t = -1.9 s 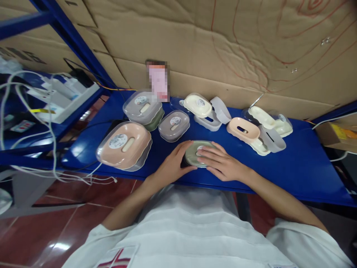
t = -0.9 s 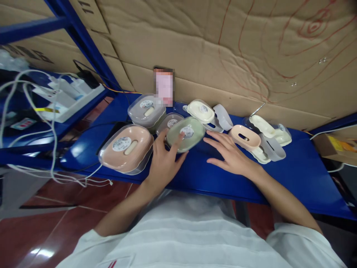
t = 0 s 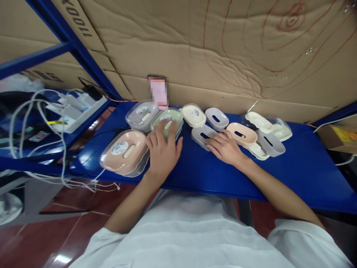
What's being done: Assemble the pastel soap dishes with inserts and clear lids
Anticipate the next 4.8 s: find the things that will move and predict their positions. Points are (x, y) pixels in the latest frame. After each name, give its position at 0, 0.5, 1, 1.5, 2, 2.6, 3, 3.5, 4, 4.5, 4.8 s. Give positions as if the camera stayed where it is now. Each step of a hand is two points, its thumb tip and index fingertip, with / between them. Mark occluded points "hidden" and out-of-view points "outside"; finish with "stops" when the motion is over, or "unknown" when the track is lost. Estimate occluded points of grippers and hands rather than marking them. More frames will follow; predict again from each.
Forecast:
grey slotted insert: (204, 137) (201, 137) (203, 137) (203, 153) (199, 151) (203, 151) (198, 150) (197, 151) (200, 154) stops
grey slotted insert: (217, 118) (217, 118) (217, 118) (217, 118) (217, 118) (217, 118) (217, 118) (208, 129) (211, 135) stops
cream soap dish base: (194, 115) (194, 115) (194, 115) (195, 115) (200, 139) (203, 154) (197, 151) (196, 152) (200, 155) stops
clear lid with sticker: hidden hidden hidden (230, 116) (230, 116) (230, 116) (230, 116) (230, 116) (214, 118) (208, 132) (201, 151)
left hand: (181, 138)/(174, 122) (183, 141)/(179, 126) (196, 155)/(206, 145) (189, 162)/(197, 159) (192, 163)/(196, 160) (196, 163)/(202, 156) (190, 161)/(197, 157) (191, 162)/(195, 159) (193, 165)/(197, 163) (194, 167)/(197, 159) (194, 166)/(197, 155)
right hand: (208, 145)/(205, 141) (200, 134)/(197, 127) (209, 126)/(208, 117) (205, 132)/(199, 122) (215, 154)/(206, 151) (212, 166)/(205, 152) (215, 142)/(209, 132) (215, 139)/(213, 134) (216, 125)/(216, 112) (218, 140)/(214, 126) (209, 166)/(204, 153)

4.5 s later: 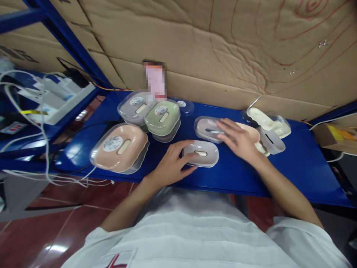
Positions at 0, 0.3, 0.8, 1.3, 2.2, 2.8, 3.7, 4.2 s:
grey slotted insert: (200, 153) (202, 153) (198, 150) (196, 146) (212, 117) (205, 114) stops
grey slotted insert: (210, 130) (210, 130) (210, 130) (214, 124) (210, 145) (191, 142) (189, 134) (189, 134)
peach slotted insert: (247, 132) (247, 132) (247, 132) (247, 132) (247, 132) (233, 149) (221, 138) (209, 151)
cream soap dish base: (200, 155) (202, 154) (198, 153) (196, 148) (212, 119) (206, 116) stops
cream soap dish base: (262, 149) (262, 149) (262, 149) (262, 149) (262, 149) (262, 149) (217, 164) (201, 166)
clear lid with sticker: (209, 128) (203, 147) (199, 147) (197, 143) (213, 114) (206, 111) stops
left hand: (194, 164)/(198, 156) (194, 163)/(198, 152) (192, 161)/(194, 155) (193, 158)/(193, 152) (205, 136)/(215, 127) (188, 157)/(192, 152) (203, 181)/(212, 169) (197, 172)/(205, 160)
right hand: (219, 136)/(216, 121) (210, 163)/(205, 149) (208, 163)/(200, 150) (219, 142)/(215, 131) (215, 157)/(210, 156) (227, 162)/(218, 150) (222, 179)/(211, 174) (215, 168)/(207, 157)

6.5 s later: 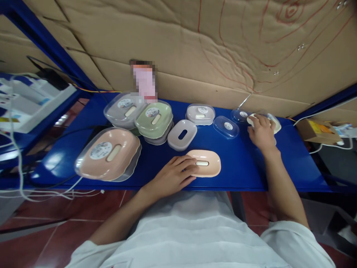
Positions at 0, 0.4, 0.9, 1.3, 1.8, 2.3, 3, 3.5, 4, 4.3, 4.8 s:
grey slotted insert: (182, 135) (182, 135) (182, 135) (182, 135) (182, 135) (189, 142) (193, 149) (188, 143) (189, 146) (189, 155) (186, 149)
peach slotted insert: (202, 163) (202, 161) (202, 162) (197, 161) (197, 162) (199, 109) stops
cream soap dish base: (258, 121) (260, 124) (260, 124) (260, 124) (260, 124) (260, 124) (260, 124) (243, 120) (189, 163) (190, 165) (187, 155)
clear lid with sticker: (241, 116) (233, 117) (228, 122) (196, 158) (197, 159) (199, 106) (200, 103) stops
left hand: (195, 177)/(199, 170) (193, 176)/(198, 168) (191, 174)/(196, 155) (194, 173)/(193, 148) (194, 175)/(195, 151) (187, 162)/(188, 153) (186, 162)/(187, 160) (177, 158)/(185, 149) (181, 159)/(186, 153) (189, 170)/(190, 164) (191, 166)/(187, 159)
right hand: (250, 126)/(249, 117) (229, 124)/(231, 111) (224, 131)/(226, 115) (196, 175)/(192, 150) (198, 176)/(193, 154) (196, 117)/(195, 98) (236, 127)/(233, 124) (238, 130)/(235, 126) (200, 171)/(195, 166) (201, 167)/(193, 161) (205, 157)/(191, 155)

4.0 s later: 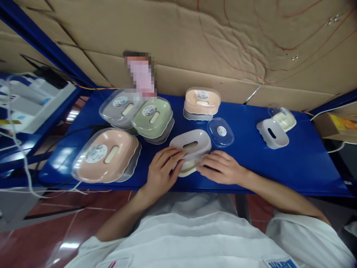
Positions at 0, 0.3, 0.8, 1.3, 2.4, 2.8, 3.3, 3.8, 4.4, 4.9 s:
grey slotted insert: (190, 146) (190, 155) (187, 149) (184, 150) (189, 147) (188, 145) (190, 145) (196, 152) (202, 149) (232, 115)
cream soap dish base: (189, 165) (190, 167) (187, 155) (184, 154) (189, 155) (188, 147) (190, 147) (196, 154) (202, 151) (232, 117)
clear lid with sticker: (220, 132) (220, 132) (220, 132) (220, 132) (220, 132) (220, 132) (223, 131) (197, 148) (203, 145) (232, 112)
left hand: (182, 161)/(186, 155) (190, 171)/(191, 165) (192, 167)/(188, 160) (191, 166)/(190, 162) (184, 162)/(186, 156) (186, 161)/(185, 156) (181, 159)/(184, 153) (187, 165)/(183, 143) (185, 164)/(187, 150) (188, 166)/(191, 159)
right hand: (202, 172)/(196, 168) (203, 167)/(194, 162) (207, 157)/(192, 155) (204, 153)/(191, 149) (200, 160)/(193, 152) (201, 157)/(192, 152) (220, 140)/(225, 125) (209, 162)/(196, 153) (214, 159)/(205, 149) (241, 127)/(243, 110)

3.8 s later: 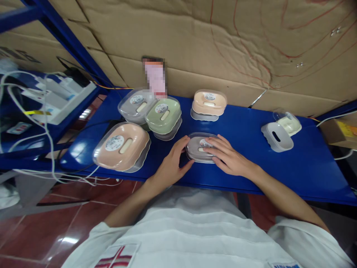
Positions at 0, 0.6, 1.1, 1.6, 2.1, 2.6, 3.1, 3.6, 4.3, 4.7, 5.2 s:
grey slotted insert: (202, 149) (208, 146) (236, 117) stops
grey slotted insert: (277, 137) (277, 137) (277, 137) (248, 142) (217, 147) (212, 147) (203, 148) (203, 146) (198, 148) (201, 148) (220, 146)
cream soap dish base: (202, 150) (208, 148) (236, 119) stops
cream soap dish base: (289, 124) (289, 124) (289, 124) (289, 124) (285, 127) (257, 137) (246, 145) (206, 158) (198, 149) (201, 149) (220, 146)
clear lid with sticker: (202, 145) (208, 143) (237, 114) stops
clear lid with sticker: (285, 118) (285, 118) (285, 118) (285, 118) (285, 118) (264, 121) (263, 127) (256, 134) (256, 134) (255, 131) (248, 142)
left hand: (193, 161)/(190, 140) (191, 160)/(194, 147) (193, 162)/(196, 156) (195, 168)/(201, 159) (195, 170)/(206, 156) (196, 171)/(206, 159) (191, 160)/(195, 156) (191, 159)/(194, 155) (190, 159)/(193, 150) (192, 159)/(196, 151) (212, 158)/(218, 136)
right hand: (213, 159)/(202, 150) (218, 157)/(210, 147) (245, 129)/(248, 113) unknown

